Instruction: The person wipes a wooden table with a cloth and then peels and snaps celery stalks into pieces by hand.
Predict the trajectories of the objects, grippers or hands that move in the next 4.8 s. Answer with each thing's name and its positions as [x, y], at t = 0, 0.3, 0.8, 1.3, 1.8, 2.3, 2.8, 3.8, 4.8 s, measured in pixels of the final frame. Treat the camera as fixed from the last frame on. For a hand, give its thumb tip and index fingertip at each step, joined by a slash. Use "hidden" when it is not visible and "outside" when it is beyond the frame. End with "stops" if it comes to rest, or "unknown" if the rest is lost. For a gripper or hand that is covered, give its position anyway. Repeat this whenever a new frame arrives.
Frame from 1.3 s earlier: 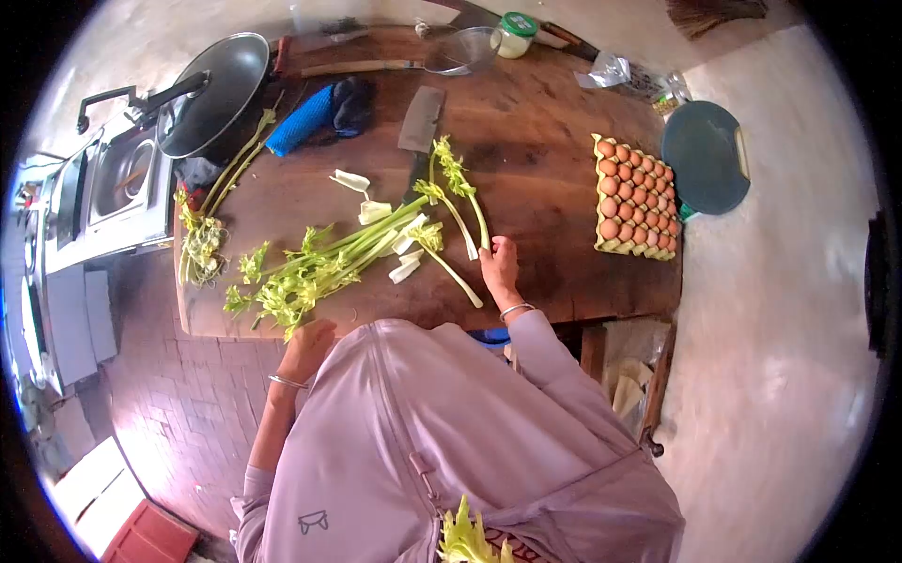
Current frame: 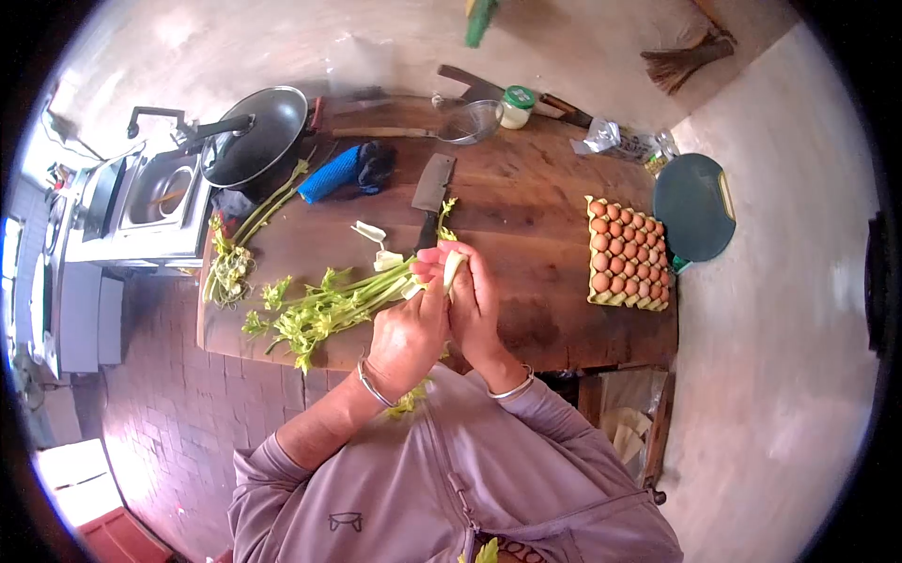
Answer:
leafy celery stalk: [438, 312] [401, 308] [384, 313] [350, 321] hidden hidden hidden hidden hidden
short pale celery piece: hidden hidden hidden hidden [467, 314] [442, 311] [434, 310] [422, 309] [316, 300]
left hand: [442, 307]/[439, 284] [399, 300]/[396, 283] [380, 307]/[380, 304] [342, 274]/[353, 284] [304, 273]/[304, 274] [428, 316]/[431, 297] [424, 345]/[422, 331] [314, 359]/[317, 360] [189, 260]/[191, 257]
right hand: [465, 259]/[440, 246] [401, 283]/[396, 233] [398, 309]/[383, 251] [380, 340]/[354, 307] [470, 309]/[453, 293] [440, 320]/[427, 298] [434, 328]/[420, 323] [431, 297]/[421, 290] [314, 291]/[313, 284]

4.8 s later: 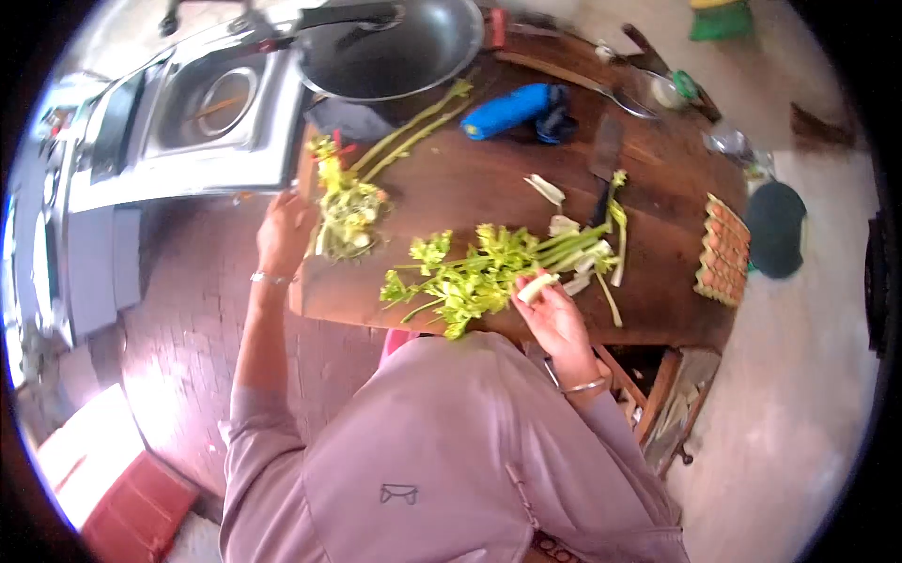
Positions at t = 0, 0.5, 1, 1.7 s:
short pale celery piece: [534, 287] [592, 308] [639, 299] [674, 260]
bunch of leafy celery stalks: [496, 267] [496, 267] [516, 262] [563, 269]
left hand: [310, 213]/[308, 206] [488, 309]/[497, 270] [526, 278]/[529, 247] [578, 291]/[578, 262]
right hand: [545, 283]/[540, 271] [596, 309]/[596, 302] [646, 292]/[642, 290] [650, 267]/[637, 255]

